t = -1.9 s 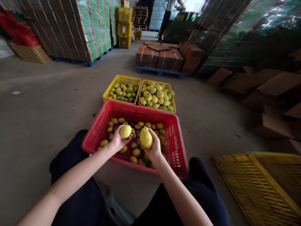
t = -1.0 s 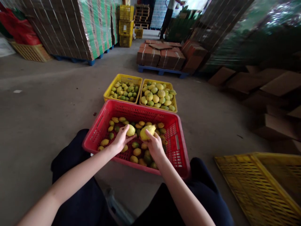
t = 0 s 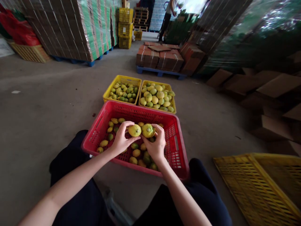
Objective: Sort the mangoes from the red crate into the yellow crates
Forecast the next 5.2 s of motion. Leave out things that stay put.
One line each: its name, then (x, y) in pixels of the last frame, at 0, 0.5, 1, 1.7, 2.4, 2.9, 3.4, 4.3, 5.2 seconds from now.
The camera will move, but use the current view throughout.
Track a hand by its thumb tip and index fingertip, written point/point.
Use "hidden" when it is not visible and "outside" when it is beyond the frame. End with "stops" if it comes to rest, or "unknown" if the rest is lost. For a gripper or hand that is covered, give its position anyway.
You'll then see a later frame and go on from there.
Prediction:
small yellow mango: (135, 131) (134, 130) (134, 127) (131, 132) (126, 130) (127, 151) (129, 94) hidden hidden
large yellow-green mango: (148, 131) (148, 131) (146, 129) (148, 137) (147, 136) (157, 135) (158, 134) hidden (173, 101)
left hand: (140, 137)/(134, 126) (140, 138)/(135, 125) (137, 132)/(133, 122) (130, 122)/(136, 128) (124, 123)/(131, 124) (130, 142)/(131, 144) (123, 96)/(123, 104) (106, 117)/(101, 115) (105, 117)/(101, 115)
right hand: (143, 134)/(151, 126) (142, 134)/(150, 127) (142, 136)/(151, 127) (152, 127)/(146, 130) (150, 129)/(143, 128) (161, 128)/(157, 128) (163, 128)/(159, 127) unknown

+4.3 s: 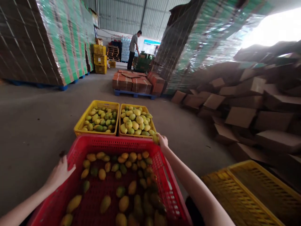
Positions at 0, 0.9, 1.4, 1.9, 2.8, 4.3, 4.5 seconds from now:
smooth yellow mango: hidden hidden hidden hidden (159, 195) (131, 202) (136, 203)
left hand: (74, 161)/(68, 157) (72, 161)/(66, 157) (72, 160)/(65, 155) (72, 160)/(66, 155) (87, 184)/(90, 175) (115, 224)/(113, 191) outside/(118, 193)

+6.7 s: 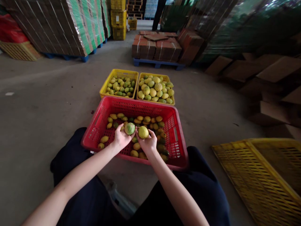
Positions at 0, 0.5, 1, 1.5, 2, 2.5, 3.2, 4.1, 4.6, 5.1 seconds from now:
smooth yellow mango: (143, 132) (144, 130) (148, 126) (152, 131) (142, 149) (137, 150) (124, 86) hidden hidden hidden
green mango: (130, 129) (132, 128) (134, 125) (131, 129) (126, 144) (119, 145) (107, 140) (147, 129) hidden hidden
left hand: (125, 124)/(130, 123) (129, 125)/(133, 125) (134, 132)/(131, 121) (129, 123)/(136, 120) (123, 136)/(124, 132) (117, 140)/(119, 134) (104, 139)/(107, 132) (149, 127)/(148, 123) unknown
right hand: (147, 129)/(145, 126) (146, 126)/(145, 127) (145, 133)/(153, 123) (156, 128)/(151, 122) (148, 139)/(147, 139) (141, 142)/(142, 141) (135, 100)/(132, 100) (152, 123)/(150, 124) unknown

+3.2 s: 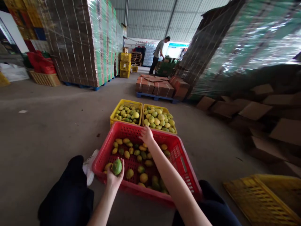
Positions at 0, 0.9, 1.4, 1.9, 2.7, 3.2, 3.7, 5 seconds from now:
green mango: (117, 166) (157, 157) hidden hidden hidden hidden hidden hidden
left hand: (115, 164)/(116, 157) (158, 155)/(156, 151) unknown
right hand: (145, 127)/(143, 128) (162, 150)/(159, 152) unknown

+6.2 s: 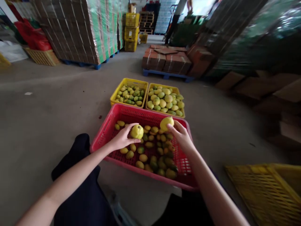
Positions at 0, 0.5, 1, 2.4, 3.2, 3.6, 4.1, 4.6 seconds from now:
large bumpy yellow-green mango: (137, 132) (146, 133) (147, 138) (148, 138) (146, 136) (143, 137) (153, 142) (162, 142)
small oval yellow mango: (166, 124) (163, 137) (163, 140) (163, 140) (162, 141) (151, 149) (150, 152) (153, 148)
left hand: (140, 141)/(138, 126) (149, 142)/(148, 127) (149, 150)/(150, 129) (151, 150)/(148, 131) (149, 140)/(147, 132) (142, 129)/(147, 137) (147, 134)/(150, 136) (152, 156)/(152, 142)
right hand: (164, 127)/(163, 125) (157, 139)/(162, 132) (156, 145)/(162, 135) (158, 144)/(165, 135) (157, 143)/(162, 136) (152, 142)/(150, 139) (158, 138)/(148, 140) (170, 137)/(152, 140)

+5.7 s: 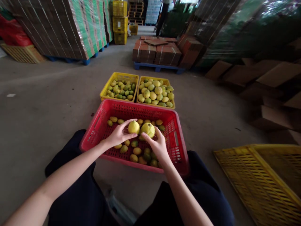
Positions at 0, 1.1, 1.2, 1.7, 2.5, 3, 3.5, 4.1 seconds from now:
large bumpy yellow-green mango: (148, 131) (147, 131) (148, 131) (147, 131) (144, 137) (147, 132) (148, 136) (143, 141)
small oval yellow mango: (134, 127) (134, 130) (134, 130) (134, 129) (133, 133) (134, 127) (125, 130) (124, 133)
left hand: (137, 136)/(137, 120) (134, 134)/(141, 123) (134, 134)/(141, 123) (136, 135)/(141, 124) (133, 124)/(137, 135) (135, 135)/(134, 122) (124, 122)/(129, 125) (123, 125)/(127, 128)
right hand: (142, 133)/(146, 128) (140, 136)/(149, 125) (140, 136)/(149, 124) (140, 135)/(149, 124) (145, 128)/(138, 136) (140, 136)/(148, 125) (152, 127)/(146, 129) (145, 132)/(141, 133)

